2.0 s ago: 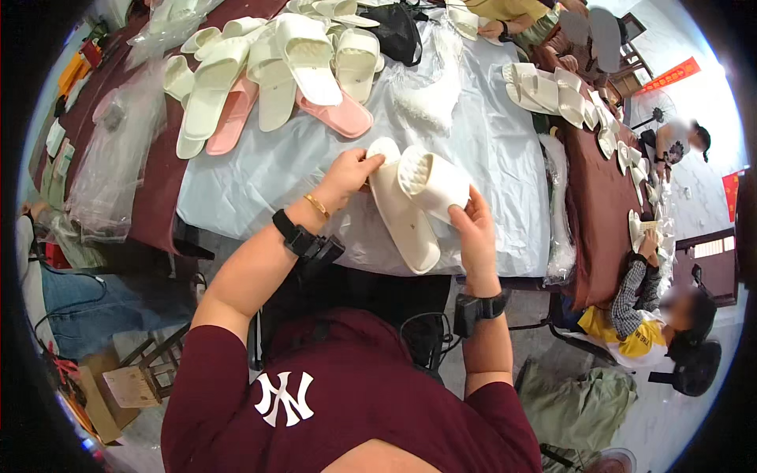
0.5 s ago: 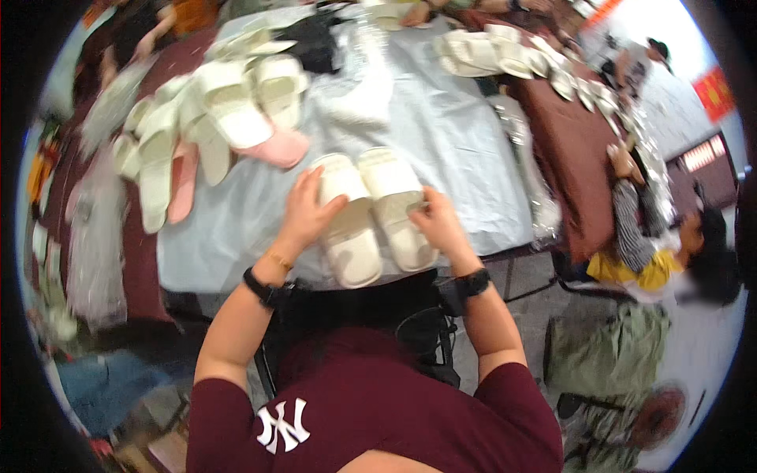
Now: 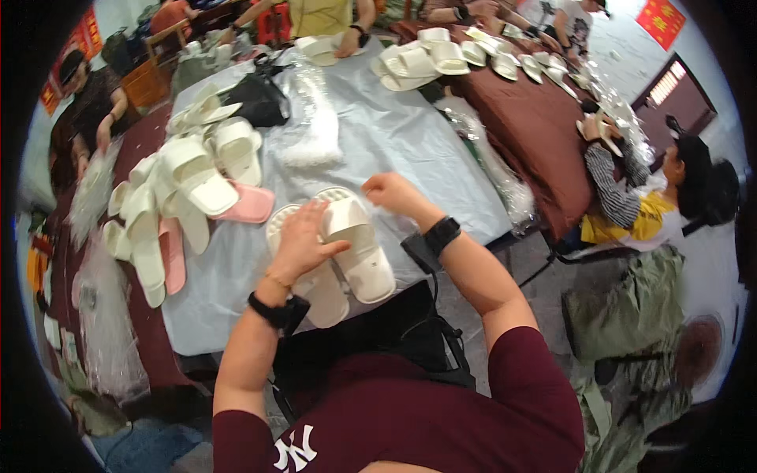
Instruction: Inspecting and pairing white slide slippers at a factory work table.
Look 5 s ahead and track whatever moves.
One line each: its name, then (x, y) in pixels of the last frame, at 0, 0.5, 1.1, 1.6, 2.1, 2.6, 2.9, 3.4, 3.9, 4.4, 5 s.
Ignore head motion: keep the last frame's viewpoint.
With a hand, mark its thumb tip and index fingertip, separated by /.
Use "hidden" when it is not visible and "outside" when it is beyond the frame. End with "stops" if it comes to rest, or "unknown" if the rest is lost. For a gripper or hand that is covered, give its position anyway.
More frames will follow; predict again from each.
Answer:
thin clear plastic tie: hidden hidden (341, 158) (378, 204) (388, 267) (350, 288) hidden hidden hidden hidden hidden
left hand: (340, 242)/(322, 203) (343, 247)/(332, 206) (341, 248)/(331, 206) (343, 253)/(337, 210) (381, 268)/(383, 254) (330, 277)/(339, 278) (273, 256)/(270, 242) (272, 234)/(267, 230) (275, 223)/(274, 228) (310, 198)/(311, 204) (328, 206)/(330, 204)
right hand: (373, 194)/(365, 188) (342, 159)/(343, 158) (347, 161)/(346, 161) (385, 202)/(386, 203) (403, 283)/(400, 280) (368, 295)/(367, 294) (374, 292)/(379, 296) (324, 264)/(330, 270) (330, 271)/(335, 274) (343, 294)/(340, 291) (359, 266)/(359, 264)

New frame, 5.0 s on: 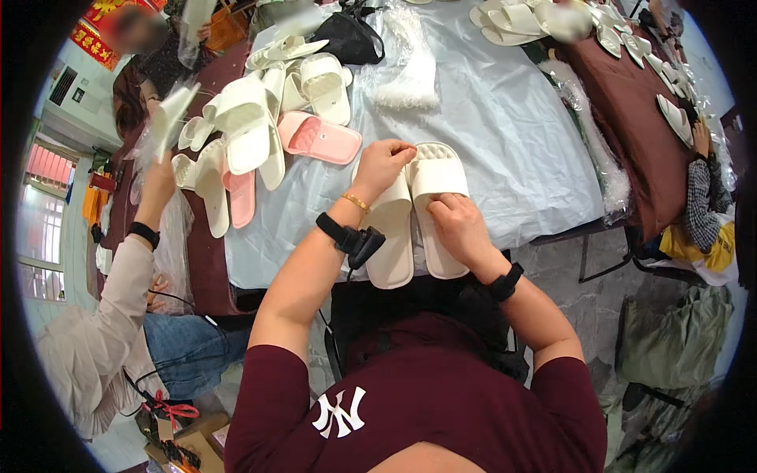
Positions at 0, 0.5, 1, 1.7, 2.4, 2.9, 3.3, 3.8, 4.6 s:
left hand: (410, 152)/(412, 150) (450, 157)/(448, 155) (435, 153)/(432, 153) (426, 155)/(426, 155) (410, 150)/(415, 149) (407, 141)/(413, 138) (399, 136)/(404, 128) (401, 139)/(406, 136) (397, 134)/(402, 130)
right hand: (434, 218)/(435, 216) (438, 215)/(435, 211) (298, 384)/(276, 364) (233, 458)/(238, 446) (421, 158)/(420, 144) (411, 145)/(409, 139) (418, 138)/(414, 138) (417, 147)/(415, 147) (415, 142)/(413, 141)

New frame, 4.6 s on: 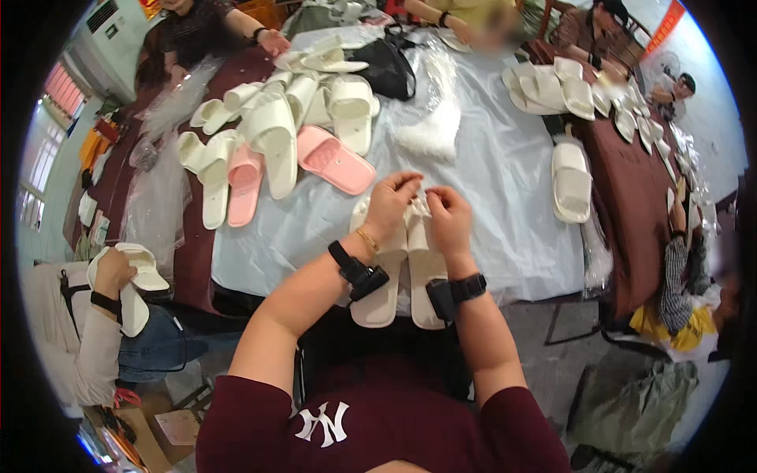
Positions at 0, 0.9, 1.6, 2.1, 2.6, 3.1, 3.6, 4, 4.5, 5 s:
left hand: (417, 182)/(422, 179) (417, 186)/(424, 182) (424, 190)/(430, 190) (432, 189)/(435, 189) (425, 192)/(426, 191) (417, 193)/(419, 195) (416, 195)/(416, 196) (409, 189)/(410, 186) (409, 191)/(411, 193) (407, 190)/(409, 194)
right hand: (432, 194)/(429, 192) (434, 196)/(431, 195) (437, 200)/(434, 199) (440, 196)/(435, 199) (434, 201)/(430, 203) (431, 199)/(427, 198) (426, 198)/(425, 199) (424, 198)/(424, 194) (421, 201)/(424, 198) (418, 201)/(421, 199)

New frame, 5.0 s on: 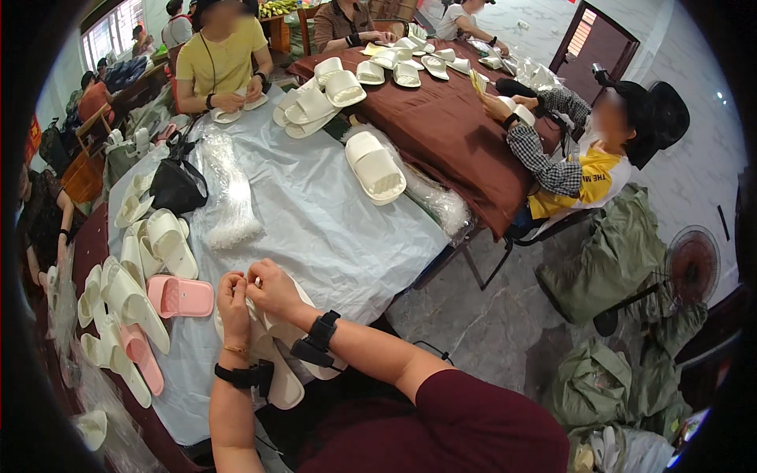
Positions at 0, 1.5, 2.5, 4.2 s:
white slide slipper: (263, 351) (252, 352) (113, 310) (120, 297)
white slide slipper: (298, 332) (294, 338) (127, 342) (140, 330)
left hand: (240, 281)/(243, 283) (275, 349)/(261, 345) (153, 311)/(141, 304) (350, 317)/(450, 307)
right hand: (251, 285)/(254, 281) (249, 278)/(249, 276) (294, 252)/(291, 251) (346, 117)/(339, 119)

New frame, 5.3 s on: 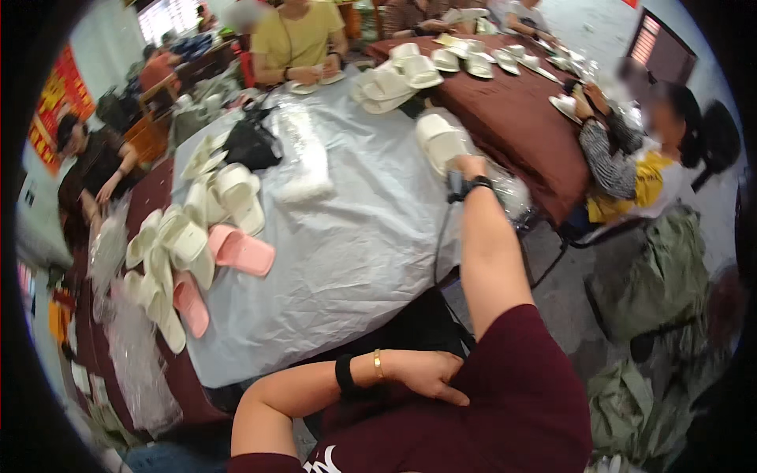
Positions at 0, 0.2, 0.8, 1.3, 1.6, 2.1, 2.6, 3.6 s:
white slide slipper: (441, 143) (423, 142) (394, 143) (319, 254) (316, 266) (325, 280) (322, 294) (326, 297)
white slide slipper: (452, 164) (434, 162) (422, 169) (364, 251) (368, 261) (370, 247) (355, 270) (362, 270)
left hand: (459, 396)/(459, 390) (460, 395)/(445, 387) (326, 280)/(334, 275) (274, 259)/(291, 252) (268, 270)/(282, 264) (275, 245)/(283, 244) (322, 284)/(299, 257) (355, 268)/(334, 240)
right hand: (447, 162)/(451, 165) (442, 160)/(447, 163) (448, 176)/(443, 170) (385, 239)/(379, 235) (391, 247)/(383, 242) (355, 207)/(356, 201) (349, 240)/(355, 226) (339, 178)/(343, 180)

